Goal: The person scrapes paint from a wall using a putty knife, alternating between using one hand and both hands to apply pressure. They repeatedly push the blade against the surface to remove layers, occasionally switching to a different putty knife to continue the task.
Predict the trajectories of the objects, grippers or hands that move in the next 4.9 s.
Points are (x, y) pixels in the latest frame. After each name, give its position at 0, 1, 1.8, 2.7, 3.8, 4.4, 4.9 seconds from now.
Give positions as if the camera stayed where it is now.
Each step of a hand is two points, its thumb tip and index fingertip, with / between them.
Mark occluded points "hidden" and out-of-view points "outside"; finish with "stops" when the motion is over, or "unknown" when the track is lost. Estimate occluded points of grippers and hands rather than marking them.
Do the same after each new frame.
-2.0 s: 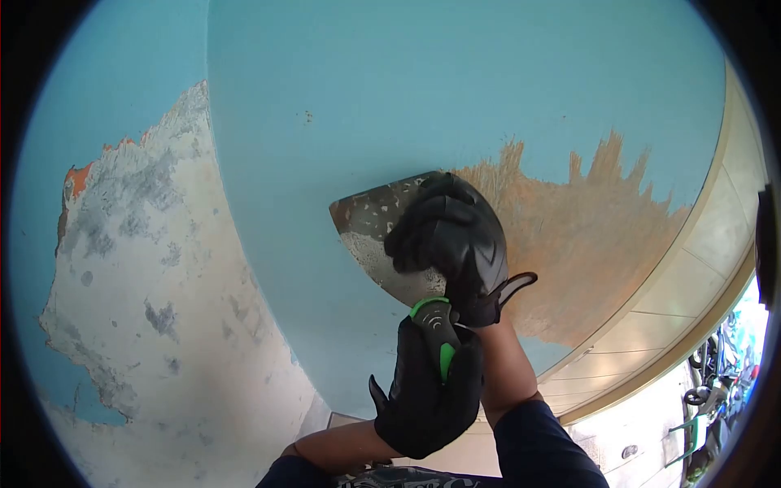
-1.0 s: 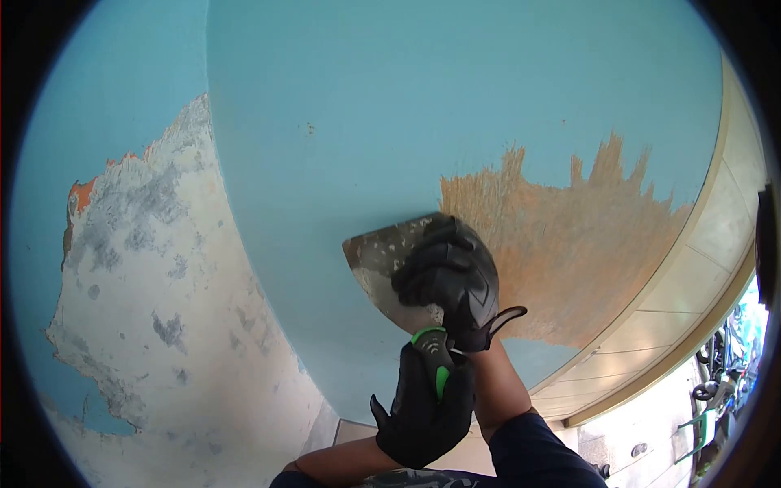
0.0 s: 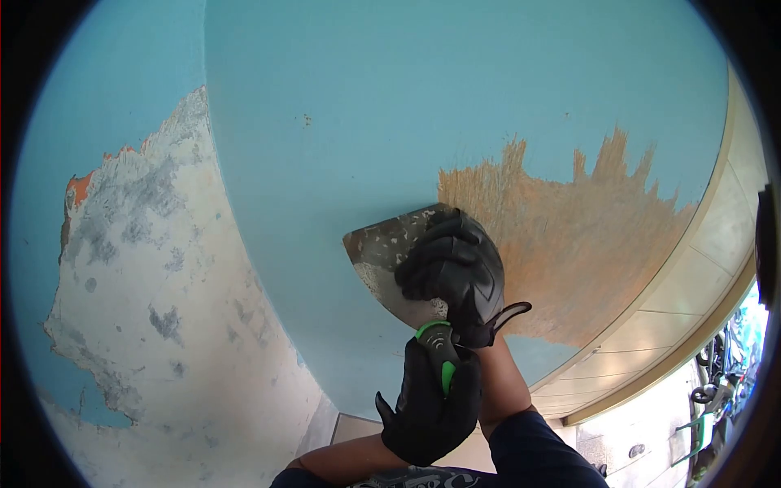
putty knife with green and black handle: (420, 310) (418, 304) (415, 299) (420, 299) (425, 393) (440, 451) (414, 390)
left hand: (468, 375)/(451, 351) (469, 364)/(456, 340) (460, 370)/(457, 351) (468, 368)/(461, 346) (428, 442)/(424, 427) (450, 447)/(453, 422) (421, 375)/(440, 359)
right hand: (408, 282)/(413, 276) (406, 272)/(410, 268) (405, 267)/(408, 265) (410, 268)/(411, 262) (458, 436)/(463, 410) (444, 463)/(443, 446) (412, 440)/(431, 408)

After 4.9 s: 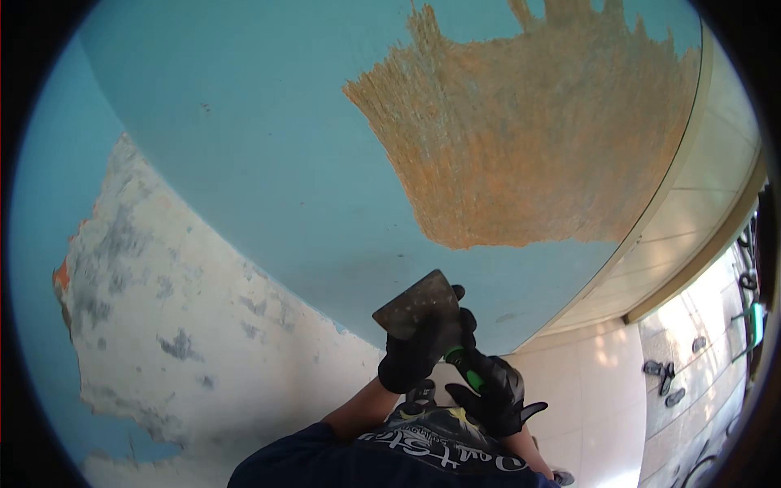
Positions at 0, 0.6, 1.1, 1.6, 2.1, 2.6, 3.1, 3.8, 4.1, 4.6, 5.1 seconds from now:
putty knife with green and black handle: (438, 334) (429, 305) (424, 304) (412, 291) (412, 302) (409, 288) (410, 297) (408, 297) (396, 272) (434, 318) (450, 317)
left hand: (436, 317)/(457, 292) (419, 278)/(444, 260) (428, 297)/(454, 288) (412, 280)/(447, 277) (415, 285)/(444, 286) (410, 270)/(446, 272) (413, 282)/(443, 284) (410, 275)/(447, 275) (392, 253)/(433, 253) (432, 340)/(438, 338) (394, 339)/(398, 327)
right hand: (453, 388)/(463, 349) (446, 357)/(446, 323) (440, 364)/(445, 336) (435, 357)/(435, 317) (429, 361)/(434, 326) (426, 353)/(429, 319) (423, 361)/(428, 327) (425, 360)/(431, 333) (420, 344)/(421, 311) (446, 368)/(458, 331) (443, 354)/(466, 331)

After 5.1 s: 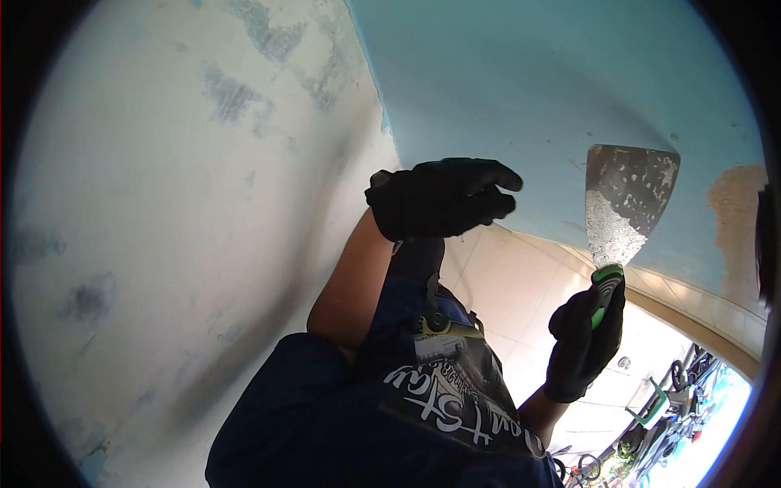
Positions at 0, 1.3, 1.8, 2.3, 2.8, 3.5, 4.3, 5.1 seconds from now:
putty knife with green and black handle: (615, 244) (605, 291) (642, 279) (663, 252) (652, 239) (646, 240) (735, 200) (664, 238)
left hand: (509, 208)/(511, 186) (612, 337)/(631, 186) (683, 295)/(685, 247) (701, 249)/(694, 220) (702, 238)/(693, 210) (693, 236)/(685, 208) unknown
right hand: (595, 304)/(605, 267) (568, 351)/(626, 324) (580, 337)/(647, 308) (585, 338)/(645, 315) (570, 322)/(626, 292) (571, 325)/(624, 304) (630, 293)/(685, 283) (579, 320)/(632, 309)

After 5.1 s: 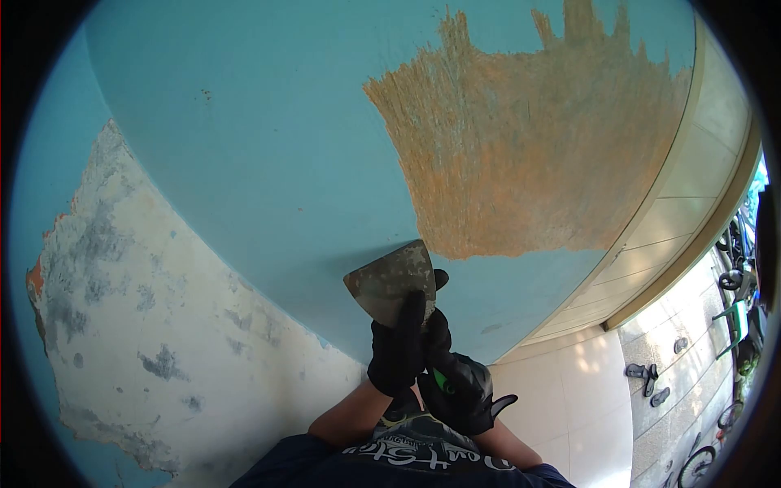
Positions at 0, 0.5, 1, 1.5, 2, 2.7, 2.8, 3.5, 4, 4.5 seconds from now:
putty knife with green and black handle: (410, 312) (406, 314) (413, 313) (385, 268) (412, 317) (375, 260) (389, 298) (407, 306) (412, 310) (403, 294)
left hand: (417, 291)/(437, 278) (419, 287)/(439, 263) (421, 291)/(440, 277) (395, 237)/(431, 212) (421, 292)/(440, 280) (385, 241)/(422, 213) (395, 268)/(428, 238) (414, 280)/(437, 267) (419, 287)/(444, 274) (411, 264)/(435, 252)
right hand: (420, 378)/(429, 352) (417, 385)/(422, 357) (431, 383)/(436, 353) (412, 360)/(414, 326) (427, 384)/(433, 354) (413, 357)/(416, 328) (417, 377)/(420, 348) (422, 371)/(428, 343) (420, 383)/(429, 354) (415, 363)/(422, 333)

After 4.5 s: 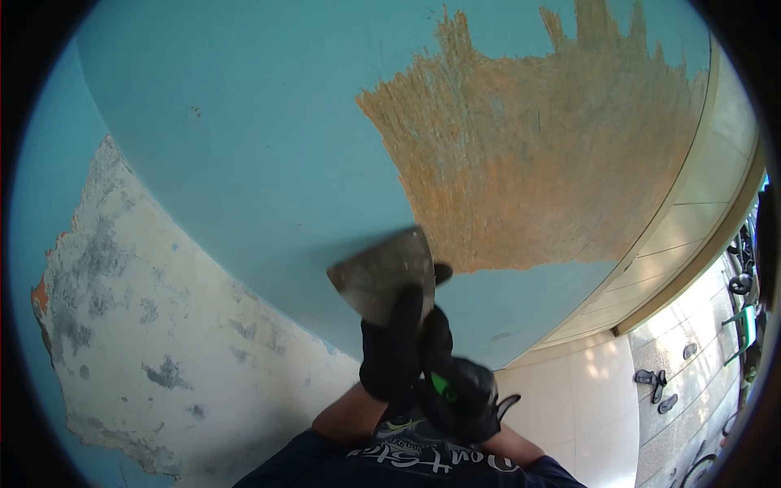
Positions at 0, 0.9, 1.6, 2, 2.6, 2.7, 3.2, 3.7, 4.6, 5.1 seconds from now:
putty knife with green and black handle: (405, 311) (396, 289) (410, 318) (412, 323) (414, 328) (414, 326) (385, 282) (409, 321) (404, 315) (375, 246)
left hand: (412, 282)/(439, 267) (406, 271)/(435, 251) (419, 292)/(441, 276) (422, 300)/(445, 283) (422, 303)/(444, 285) (423, 303)/(443, 287) (390, 251)/(425, 229) (418, 297)/(441, 280) (412, 293)/(437, 276) (376, 207)/(421, 184)
right hand: (416, 379)/(424, 350) (414, 374)/(424, 344) (422, 387)/(428, 356) (422, 395)/(431, 366) (427, 396)/(435, 366) (426, 396)/(434, 365) (411, 376)/(418, 340) (420, 393)/(429, 364) (419, 392)/(425, 359) (401, 355)/(410, 316)

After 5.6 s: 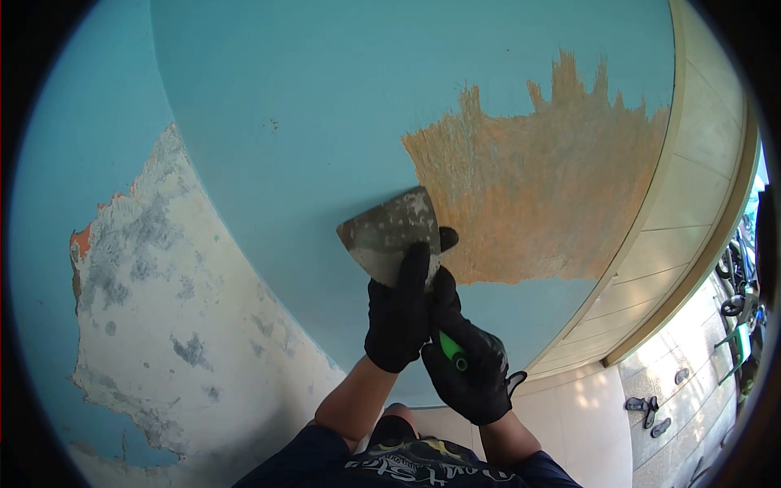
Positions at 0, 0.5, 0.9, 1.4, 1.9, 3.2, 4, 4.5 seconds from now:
putty knife with green and black handle: (411, 271) (416, 288) (405, 252) (417, 284) (403, 244) (424, 287) (419, 295) (423, 286)
left hand: (419, 241)/(440, 231) (426, 262)/(444, 251) (412, 229)/(430, 217) (426, 258)/(446, 249) (410, 211)/(432, 199) (435, 301)/(440, 278) (440, 310)/(445, 294) (445, 301)/(448, 282)
right hand: (430, 347)/(434, 310) (437, 364)/(441, 329) (430, 336)/(433, 295) (434, 361)/(441, 324) (433, 333)/(434, 292) (447, 354)/(451, 316) (446, 362)/(447, 322) (453, 356)/(456, 312)

